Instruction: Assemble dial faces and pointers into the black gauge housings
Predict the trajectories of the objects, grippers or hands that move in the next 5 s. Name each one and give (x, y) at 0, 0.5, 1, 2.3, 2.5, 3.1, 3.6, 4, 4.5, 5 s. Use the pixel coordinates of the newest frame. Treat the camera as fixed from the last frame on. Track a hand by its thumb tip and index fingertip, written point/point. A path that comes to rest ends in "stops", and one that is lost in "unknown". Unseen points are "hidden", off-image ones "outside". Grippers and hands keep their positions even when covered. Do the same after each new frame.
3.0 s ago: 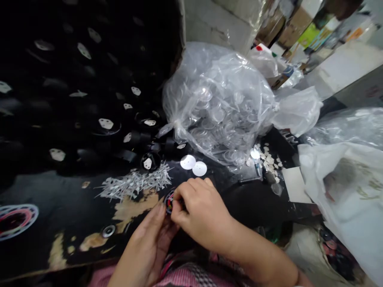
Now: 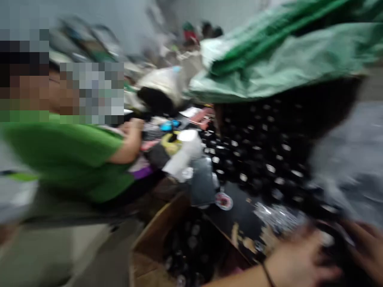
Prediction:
black gauge housing: (328, 241) (303, 232) (282, 226) (311, 248) (308, 253) (283, 244) (281, 239) (280, 226) (281, 225) (299, 238)
round printed dial face: (341, 229) (341, 229) (341, 229) (313, 253) (308, 255) (281, 246) (279, 242) (278, 226) (278, 225) (298, 241)
white gauge pointer: hidden hidden hidden hidden hidden hidden hidden (296, 229) (301, 239) (302, 244)

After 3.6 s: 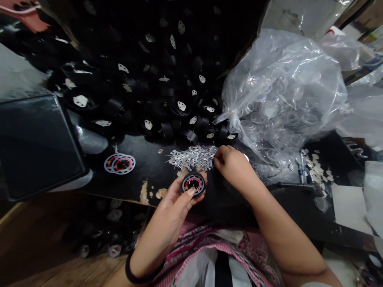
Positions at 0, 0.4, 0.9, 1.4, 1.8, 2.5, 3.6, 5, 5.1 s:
black gauge housing: (193, 184) (193, 172) (192, 171) (208, 177) (206, 182) (221, 188) (232, 188) (226, 185) (224, 185)
round printed dial face: (193, 186) (193, 172) (192, 172) (209, 178) (208, 186) (223, 188) (232, 188) (227, 186) (226, 186)
white gauge pointer: hidden (211, 168) (212, 176) (211, 181) (209, 187) (222, 188) (232, 188) (226, 185) (225, 186)
small black-handled hammer: (297, 187) (297, 187) (297, 187) (297, 187) (297, 187) (297, 187) (258, 195) (301, 183) (301, 183)
left hand: (196, 185)/(194, 176) (193, 174)/(196, 170) (197, 173)/(194, 161) (211, 180)/(209, 169) (212, 187)/(208, 175) (223, 184)/(222, 182) (232, 185)/(235, 184) (227, 181)/(225, 175) (224, 183)/(223, 175)
right hand: (217, 158)/(216, 159) (216, 166)/(216, 167) (216, 177)/(218, 181) (217, 179)/(217, 185) (215, 185)/(219, 195) (315, 177)/(306, 173) (245, 192)/(248, 206) (235, 189)/(231, 187) (228, 186)/(226, 187)

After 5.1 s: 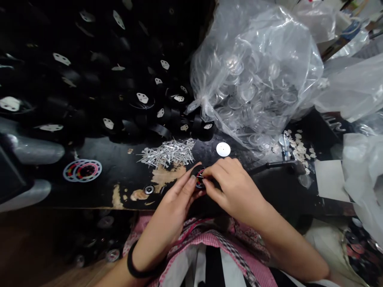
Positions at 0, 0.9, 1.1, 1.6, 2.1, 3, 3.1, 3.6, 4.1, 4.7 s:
black gauge housing: (199, 178) (210, 225) (193, 178) (192, 178) (197, 176) (195, 177) (198, 179) (187, 189) (174, 192) hidden
round printed dial face: (200, 179) (209, 231) (193, 178) (193, 180) (199, 177) (195, 178) (199, 181) hidden hidden hidden
white gauge pointer: (200, 179) (201, 230) (192, 177) (193, 180) (198, 176) (195, 177) hidden hidden hidden hidden
clear round gauge cover: hidden hidden hidden hidden hidden (195, 175) (199, 180) (188, 191) (174, 193) hidden
left hand: (197, 175)/(199, 167) (185, 201)/(192, 174) (179, 172)/(190, 169) (188, 178)/(189, 167) (191, 177)/(190, 167) (198, 175)/(200, 162) (202, 181)/(201, 163) (197, 191)/(198, 174) (184, 194)/(185, 175) (154, 147)/(166, 129)
right hand: (202, 178)/(202, 179) (229, 167)/(224, 168) (226, 171)/(220, 170) (198, 180)/(199, 184) (220, 160)/(218, 162) (202, 174)/(191, 162) (202, 166)/(198, 169) (183, 168)/(196, 181) (163, 179)/(182, 186) (184, 177)/(186, 186)

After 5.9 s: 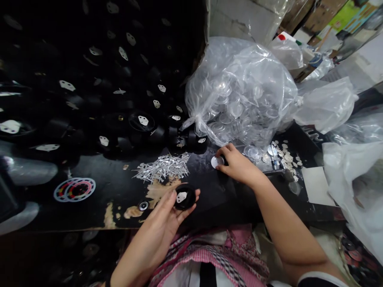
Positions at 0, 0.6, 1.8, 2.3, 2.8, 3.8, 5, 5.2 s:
black gauge housing: (184, 197) (223, 189) (181, 208) (172, 201) (174, 211) (165, 198) (188, 194) (189, 196)
round printed dial face: (217, 162) (218, 161) hidden hidden (226, 212) (188, 189) (188, 195) (189, 197)
left hand: (178, 187)/(187, 182) (224, 197)/(227, 184) (179, 205)/(191, 193) (165, 197)/(178, 186) (170, 207)/(186, 196) (149, 190)/(166, 181) (183, 193)/(188, 178) (183, 193)/(190, 180)
right hand: (219, 166)/(216, 156) (223, 159)/(217, 151) (237, 178)/(227, 165) unknown

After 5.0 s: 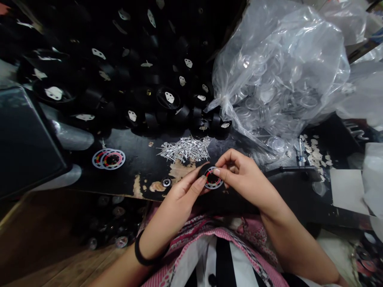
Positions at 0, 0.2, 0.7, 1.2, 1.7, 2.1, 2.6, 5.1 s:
black gauge housing: (211, 177) (212, 179) (213, 178) (193, 183) (184, 164) (184, 168) (183, 160) (214, 174)
round printed dial face: (213, 178) (214, 180) (215, 179) (193, 185) (184, 165) (184, 168) (183, 160) (214, 174)
white gauge pointer: hidden hidden hidden hidden hidden hidden (201, 161) (215, 175)
left hand: (207, 175)/(211, 161) (207, 175)/(212, 163) (209, 176)/(215, 167) (196, 184)/(196, 173) (184, 163)/(185, 157) (186, 165)/(185, 159) (183, 160)/(186, 155) (210, 169)/(213, 168)
right hand: (213, 171)/(217, 169) (214, 172)/(217, 172) (217, 171)/(220, 172) (210, 171)/(205, 170) (209, 150)/(210, 151) (208, 148)/(209, 151) (203, 162)/(204, 163) (321, 163)/(314, 159)

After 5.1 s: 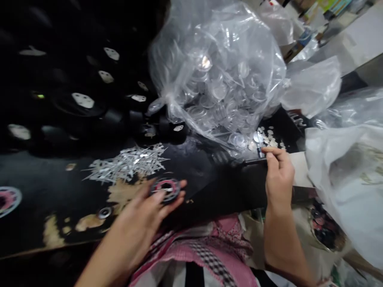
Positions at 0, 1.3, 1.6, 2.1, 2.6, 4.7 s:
black gauge housing: (166, 190) (182, 188) (181, 188) (153, 202) outside hidden
round printed dial face: (166, 190) (182, 188) (181, 188) (153, 203) outside hidden
white gauge pointer: (168, 190) (182, 188) (181, 187) (151, 202) hidden hidden
small black-handled hammer: (254, 162) (198, 184) (191, 183) hidden hidden hidden
left hand: (159, 186)/(165, 181) (177, 183)/(186, 181) (176, 184)/(184, 180) (154, 199)/(161, 188) outside/(121, 254) unknown
right hand: (271, 154)/(266, 151) (206, 180)/(204, 199) (197, 176)/(192, 190) unknown

